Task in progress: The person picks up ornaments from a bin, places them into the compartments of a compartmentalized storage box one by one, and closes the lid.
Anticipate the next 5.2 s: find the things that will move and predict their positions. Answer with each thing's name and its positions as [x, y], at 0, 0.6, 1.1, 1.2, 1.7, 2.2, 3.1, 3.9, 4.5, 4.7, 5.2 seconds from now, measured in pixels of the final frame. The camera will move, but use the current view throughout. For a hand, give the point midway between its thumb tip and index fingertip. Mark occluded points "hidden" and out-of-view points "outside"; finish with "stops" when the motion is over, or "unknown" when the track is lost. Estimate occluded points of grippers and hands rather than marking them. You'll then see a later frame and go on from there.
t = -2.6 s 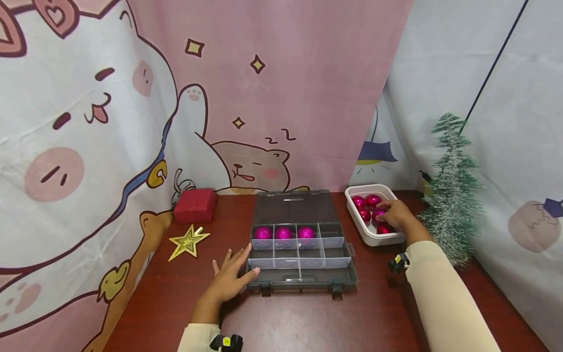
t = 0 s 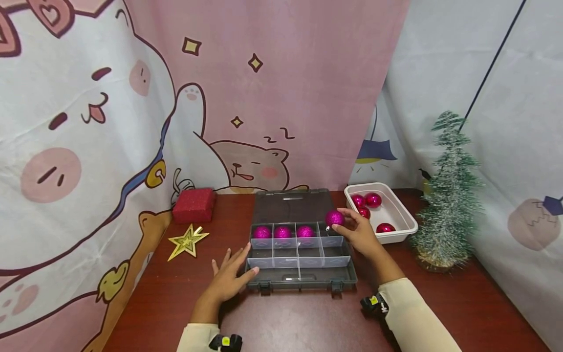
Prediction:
glittery magenta ball ornament: [335, 220] [331, 224] [331, 228] stops
right hand: [341, 218] [340, 222] [339, 226] [338, 226] [338, 229] [338, 229] [338, 221] [380, 196] [375, 199] [376, 202] [373, 206]

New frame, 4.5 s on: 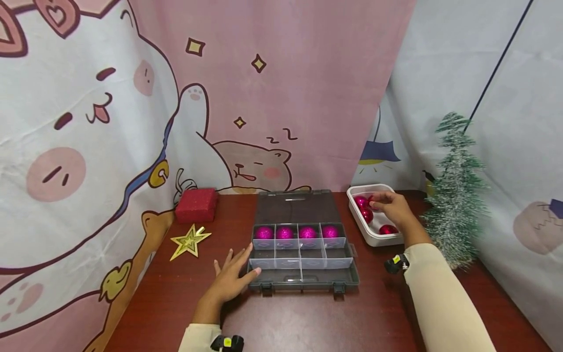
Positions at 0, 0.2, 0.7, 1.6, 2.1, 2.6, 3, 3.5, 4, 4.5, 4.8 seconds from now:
shiny pink-red ball ornament: [367, 215] [367, 215] [367, 215] [367, 215] [368, 213] [368, 206] [371, 204] [371, 200] [361, 202] [340, 210] [329, 214]
right hand: [378, 201] [378, 203] [376, 207] [372, 214] [372, 215] [377, 206] [379, 201] [377, 197] [364, 202] [345, 209] [333, 215]

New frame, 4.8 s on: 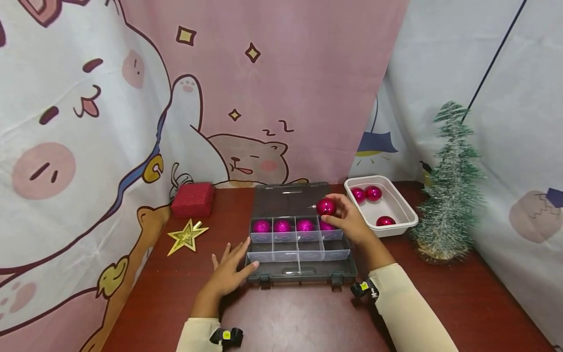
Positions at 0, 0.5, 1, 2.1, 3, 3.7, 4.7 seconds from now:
shiny pink-red ball ornament: [326, 207] [308, 212] [285, 222] [262, 238] [261, 245] stops
right hand: [330, 208] [314, 212] [292, 223] [269, 239] [269, 242] [273, 237] [330, 207]

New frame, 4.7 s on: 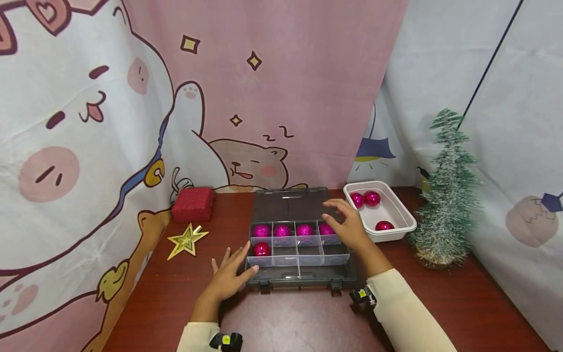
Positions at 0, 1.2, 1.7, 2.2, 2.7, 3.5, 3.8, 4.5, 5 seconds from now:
shiny pink-red ball ornament: [384, 226] [384, 226] [384, 226] [380, 225] [378, 222] [375, 210] [365, 207] [332, 215] [312, 222]
right hand: [330, 211] [382, 208] [379, 214] [384, 224] [381, 223] [378, 207] [367, 209] [335, 216] [314, 224]

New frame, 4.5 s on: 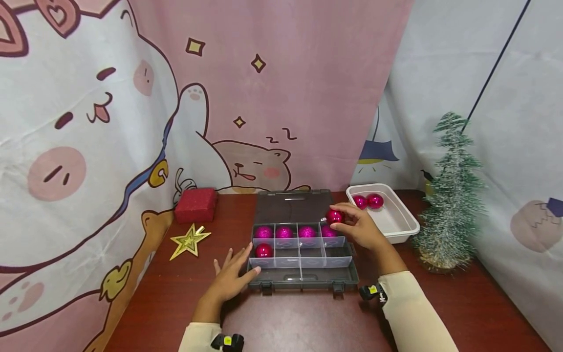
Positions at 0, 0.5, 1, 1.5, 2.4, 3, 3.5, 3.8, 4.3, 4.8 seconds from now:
shiny pink-red ball ornament: [334, 217] [314, 224] [296, 233] [289, 241] [286, 246] [287, 247] stops
right hand: [338, 218] [317, 226] [298, 235] [291, 243] [290, 247] [290, 248] [290, 248] [291, 247] [308, 234] [342, 212]

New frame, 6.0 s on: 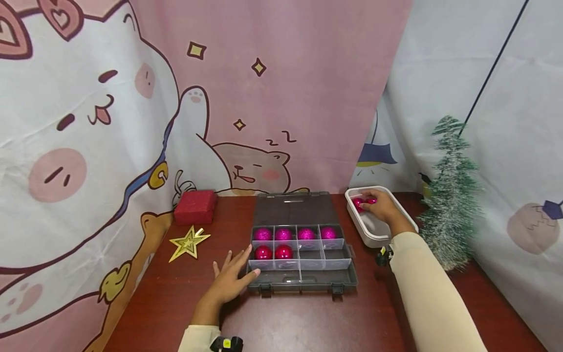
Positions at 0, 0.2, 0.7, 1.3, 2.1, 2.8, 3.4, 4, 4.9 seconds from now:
shiny pink-red ball ornament: [358, 203] [358, 204] [357, 203] [361, 208] [363, 207] [368, 197] [348, 206] [328, 222] [315, 238]
right hand: [368, 200] [368, 200] [367, 204] [368, 211] [370, 209] [377, 196] [357, 207] [337, 223] [323, 240]

